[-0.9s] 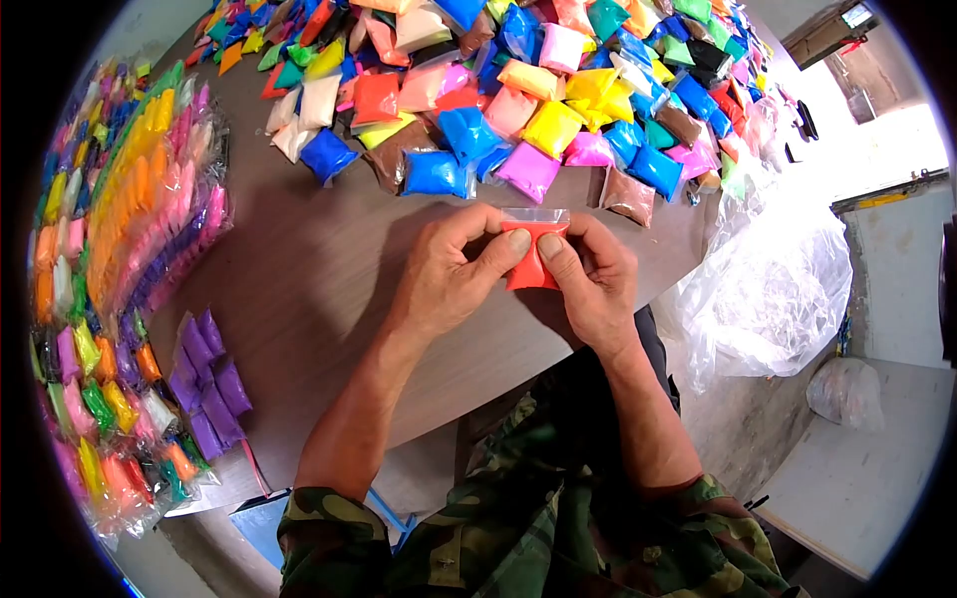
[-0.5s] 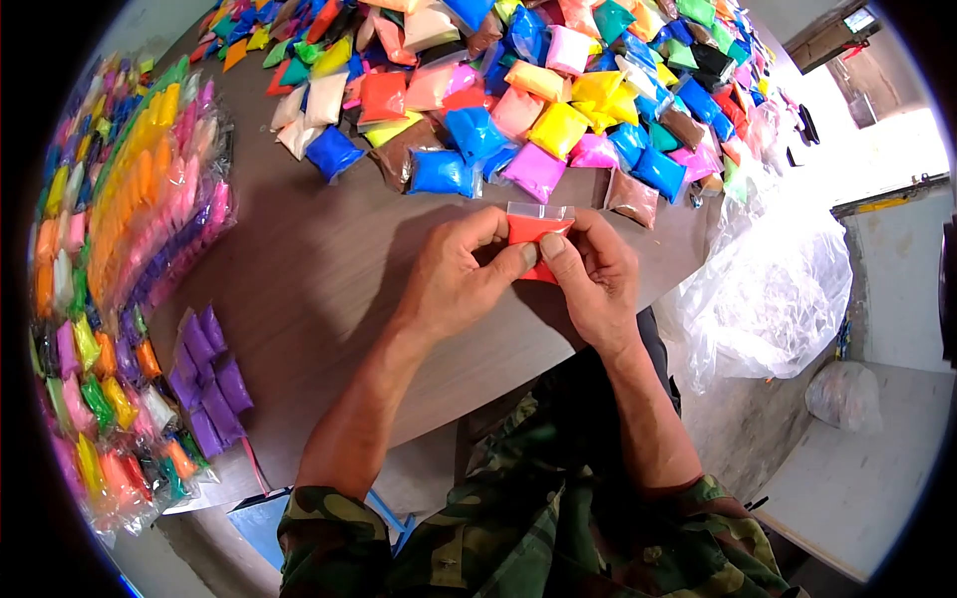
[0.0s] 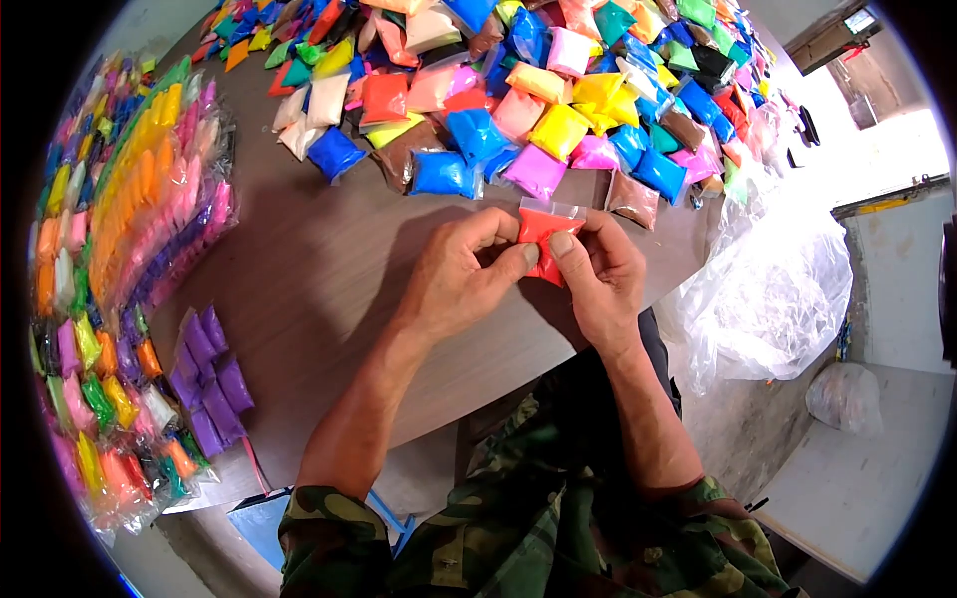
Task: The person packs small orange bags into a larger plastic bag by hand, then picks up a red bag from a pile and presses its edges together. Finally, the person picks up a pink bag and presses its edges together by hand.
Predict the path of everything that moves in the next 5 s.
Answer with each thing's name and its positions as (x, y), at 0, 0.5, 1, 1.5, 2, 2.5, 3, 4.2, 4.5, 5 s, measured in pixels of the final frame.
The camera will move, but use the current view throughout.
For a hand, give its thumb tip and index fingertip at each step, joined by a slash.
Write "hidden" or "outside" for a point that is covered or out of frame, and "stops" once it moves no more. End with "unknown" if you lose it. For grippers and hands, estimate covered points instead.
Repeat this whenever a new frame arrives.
small red-orange clay bag: (547, 242) (492, 283) (437, 307) (438, 300) (443, 314) (455, 317) (465, 317) (479, 332) (482, 324) (480, 334)
thin pink plastic tool: (256, 466) (256, 466) (256, 466) (256, 466) (256, 466) (245, 450) (269, 445) (481, 312) (468, 268) (455, 284)
left hand: (535, 254)/(527, 244) (307, 156)/(328, 173) (308, 151)/(333, 165) (303, 153)/(329, 172) (304, 396)/(284, 395) (258, 452)/(252, 453) (273, 462)/(278, 474) (458, 316)/(456, 311) (449, 274)/(445, 272) (436, 291)/(432, 286)
right hand: (558, 235)/(554, 215) (505, 267)/(511, 226) (440, 373)/(428, 289) (441, 382)/(433, 289) (452, 360)/(441, 292) (467, 354)/(460, 307) (475, 353)/(466, 311) (483, 374)/(484, 353) (488, 368)/(485, 349) (487, 362)/(488, 349)

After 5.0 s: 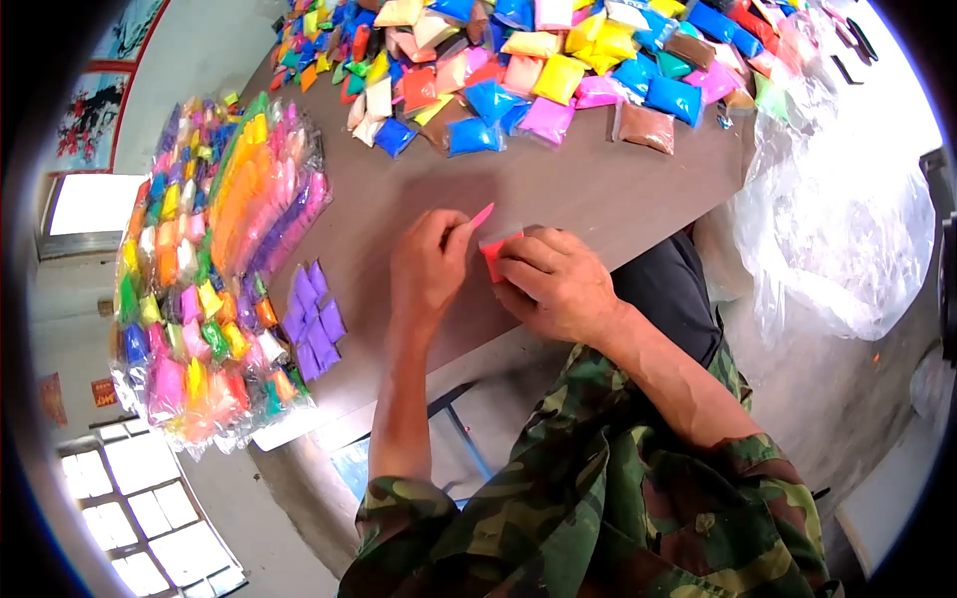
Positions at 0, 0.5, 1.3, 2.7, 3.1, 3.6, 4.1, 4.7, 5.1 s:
small red-orange clay bag: (498, 256) (497, 263) (485, 269) (487, 268) (481, 271) (484, 276) (485, 276) (474, 273) (476, 265)
thin pink plastic tool: (480, 218) (470, 246) (452, 265) (464, 273) (447, 272) (452, 266) (441, 272) (430, 278) (430, 277)
left hand: (465, 225)/(464, 222) (458, 259)/(456, 259) (445, 274)/(440, 276) (455, 288)/(452, 288) (437, 283)/(434, 285) (447, 274)/(445, 277) (440, 282)/(435, 284) (426, 290)/(424, 293) (420, 290)/(420, 292)
right hand: (509, 282)/(501, 267) (507, 286)/(508, 274) (509, 275)/(505, 270) (510, 273)/(506, 270) (508, 273)/(503, 270) (506, 288)/(494, 262) (502, 292)/(497, 260) (496, 305)/(485, 279) (490, 326)/(478, 283)

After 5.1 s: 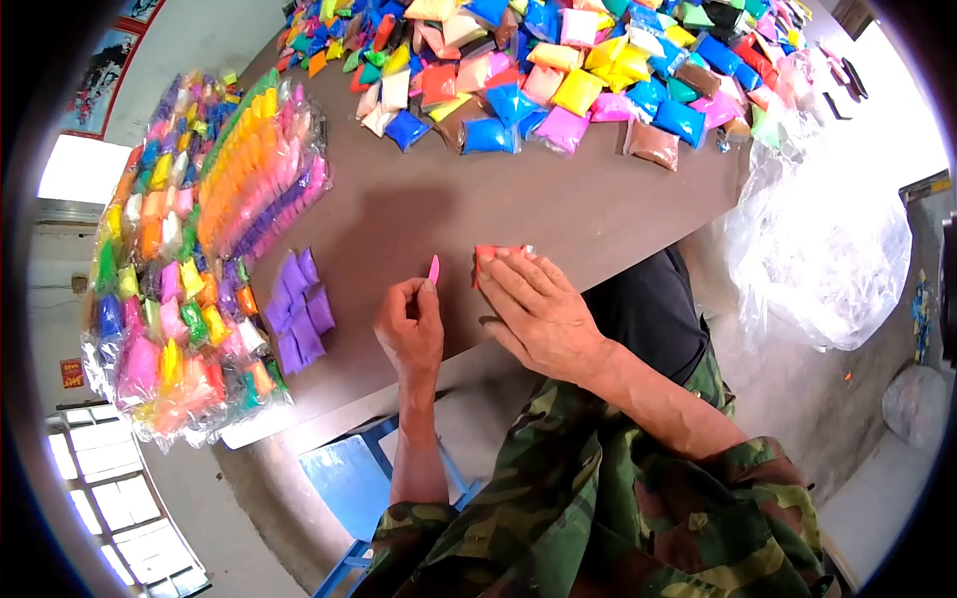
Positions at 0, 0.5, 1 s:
small red-orange clay bag: (487, 260) (494, 258) (430, 236)
thin pink plastic tool: (434, 271) (393, 211) (370, 153)
left hand: (424, 283)/(422, 286) (387, 220)/(388, 226) (364, 160)/(364, 164)
right hand: (496, 322)/(488, 277) (527, 279)/(506, 254) (441, 267)/(431, 227)

